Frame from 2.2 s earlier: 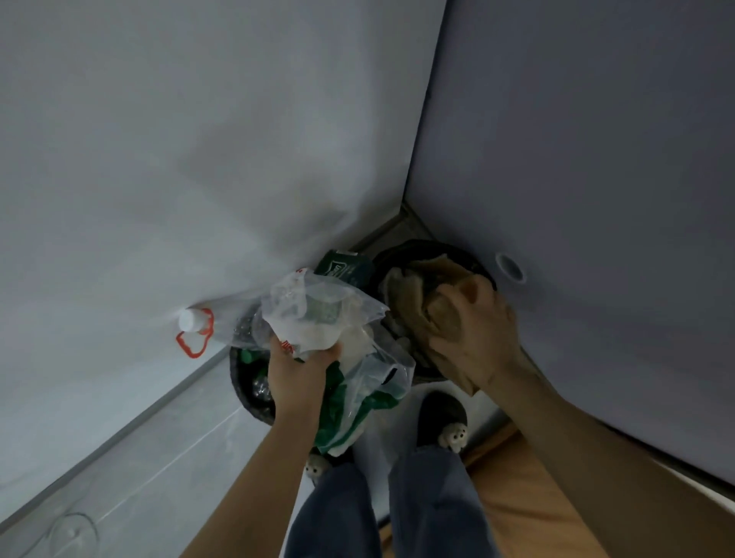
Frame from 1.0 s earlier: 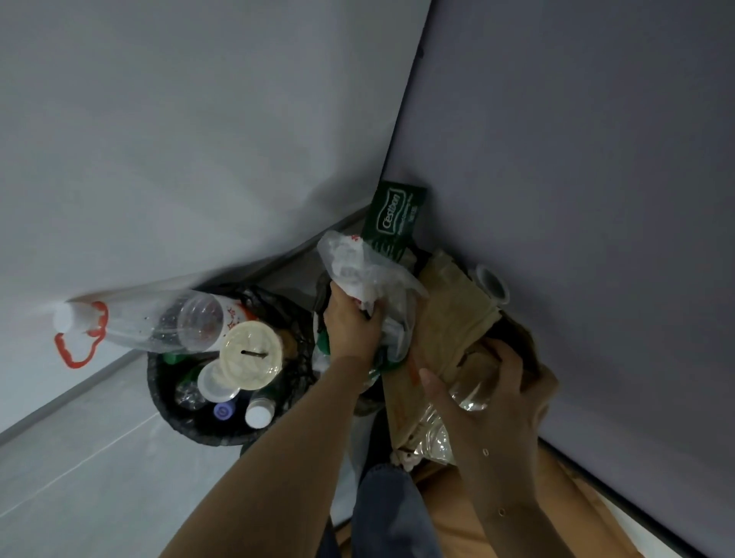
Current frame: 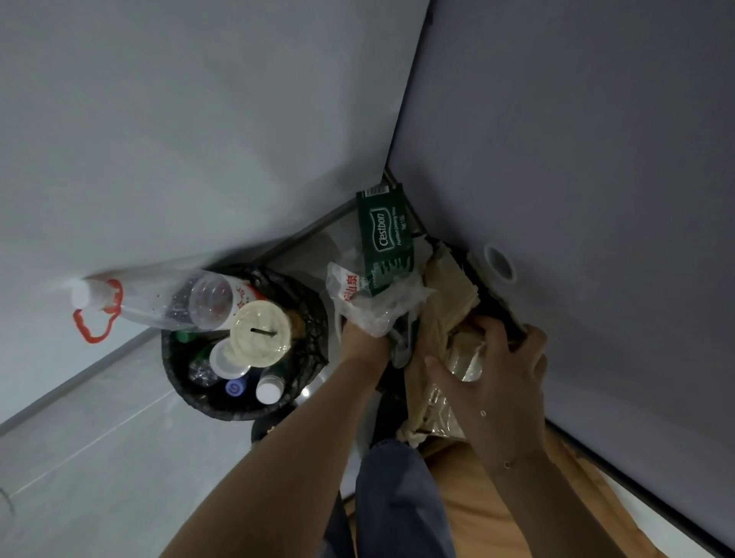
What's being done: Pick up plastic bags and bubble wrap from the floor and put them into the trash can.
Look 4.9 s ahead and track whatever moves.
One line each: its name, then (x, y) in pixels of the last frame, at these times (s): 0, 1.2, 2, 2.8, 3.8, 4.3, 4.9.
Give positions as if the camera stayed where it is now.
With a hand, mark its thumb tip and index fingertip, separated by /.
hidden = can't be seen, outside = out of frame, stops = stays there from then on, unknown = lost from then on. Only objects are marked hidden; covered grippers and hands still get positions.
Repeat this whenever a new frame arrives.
bundle of clear and green plastic bags: (379, 282) (337, 315) (391, 346) (430, 360) (446, 374) (427, 365) (411, 375)
brown cardboard box: (457, 345) (455, 463) stops
black trash can liner: (393, 385) (353, 407) (347, 417) (363, 401) (390, 398) (370, 388) (363, 381)
left hand: (379, 333)/(382, 326) (347, 391)/(316, 373) (335, 367)/(332, 367) (337, 360)/(338, 366) (367, 342)/(370, 340) (370, 319)/(363, 327) (348, 308)/(349, 328)
right hand: (427, 361)/(474, 322) (324, 344)/(317, 324) (413, 350)/(401, 335) (454, 372)/(443, 339) (492, 379)/(479, 375) (465, 355)/(449, 337) (439, 357)/(430, 370)

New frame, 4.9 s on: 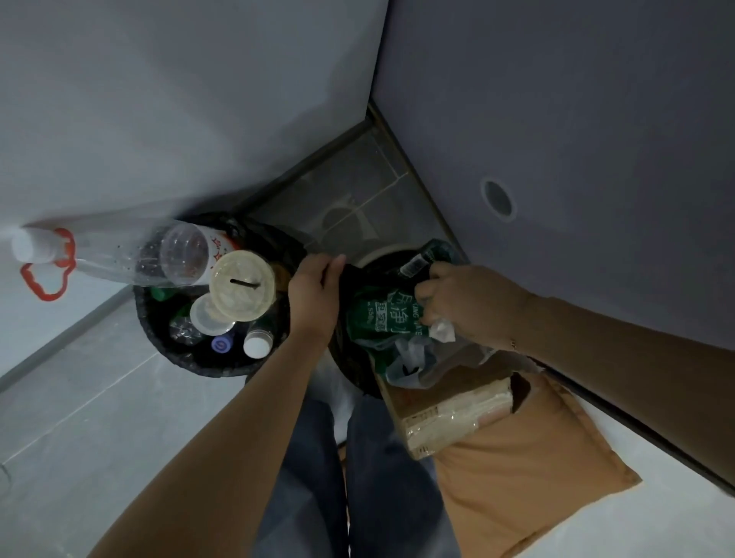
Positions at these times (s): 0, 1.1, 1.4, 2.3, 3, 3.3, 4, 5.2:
bundle of clear and green plastic bags: (404, 322) (380, 315) (369, 313) (376, 307) (363, 310) (355, 314) (369, 300) (346, 311)
black trash can liner: (356, 328) (335, 307) (334, 292) (341, 334) (334, 290) (325, 291) (317, 305) (316, 313)
left hand: (336, 256)/(338, 277) (317, 269)/(324, 263) (330, 246)/(335, 253) (361, 249)/(369, 236) (342, 216)/(342, 232) (317, 229)/(319, 235) (354, 256)/(360, 248) (299, 346)/(294, 335)
right hand: (434, 301)/(424, 316) (437, 309)/(426, 302) (406, 313)/(373, 275) (399, 310)/(392, 272) (387, 292)/(368, 279) (363, 301)/(366, 292) (409, 266)/(407, 257) (372, 302)/(360, 274)

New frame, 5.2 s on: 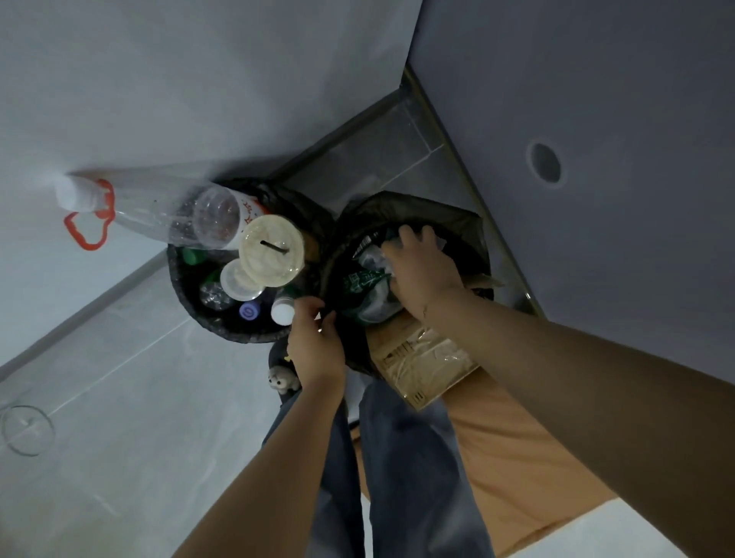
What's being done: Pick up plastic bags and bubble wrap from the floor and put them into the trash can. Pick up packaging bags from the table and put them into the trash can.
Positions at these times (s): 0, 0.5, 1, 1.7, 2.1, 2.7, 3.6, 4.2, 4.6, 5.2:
bundle of clear and green plastic bags: (374, 282) (394, 252) (414, 211) stops
brown cardboard box: (423, 354) (423, 354) (501, 246) (497, 256) stops
black trash can liner: (345, 282) (352, 259) (392, 219) stops
left hand: (327, 315)/(322, 303) (343, 288)/(329, 282) (355, 295)/(347, 273) unknown
right hand: (403, 274)/(391, 244) (418, 242)/(404, 211) (470, 294)/(464, 243) unknown

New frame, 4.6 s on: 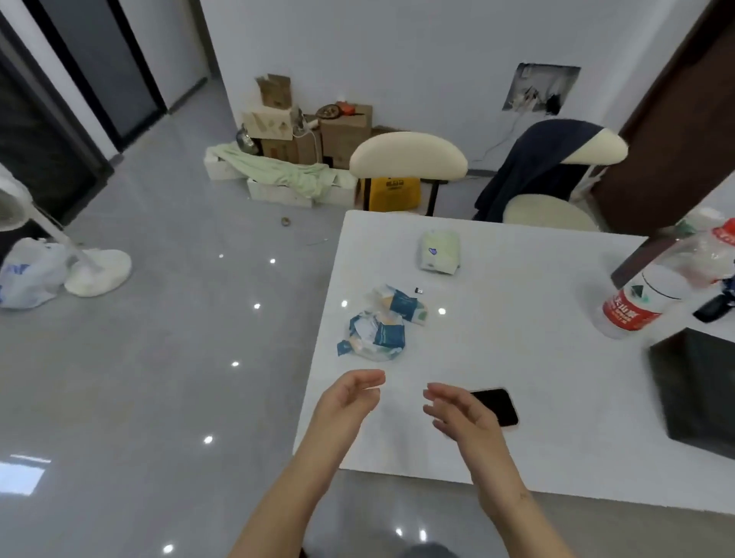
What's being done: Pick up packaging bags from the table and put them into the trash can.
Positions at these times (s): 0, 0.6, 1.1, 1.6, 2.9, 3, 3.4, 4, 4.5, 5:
larger blue and white packaging bag: (374, 336) (374, 334) (350, 310) (322, 365) hidden hidden hidden hidden hidden outside
smaller blue and white packaging bag: (401, 304) (395, 304) (416, 287) (356, 370) hidden hidden hidden hidden hidden hidden
left hand: (379, 393)/(388, 374) (355, 332)/(342, 335) (339, 300)/(332, 296) (322, 319)/(321, 335) unknown
right hand: (433, 405)/(425, 389) (401, 313)/(406, 294) (408, 290)/(408, 282) (325, 400)/(327, 368) unknown

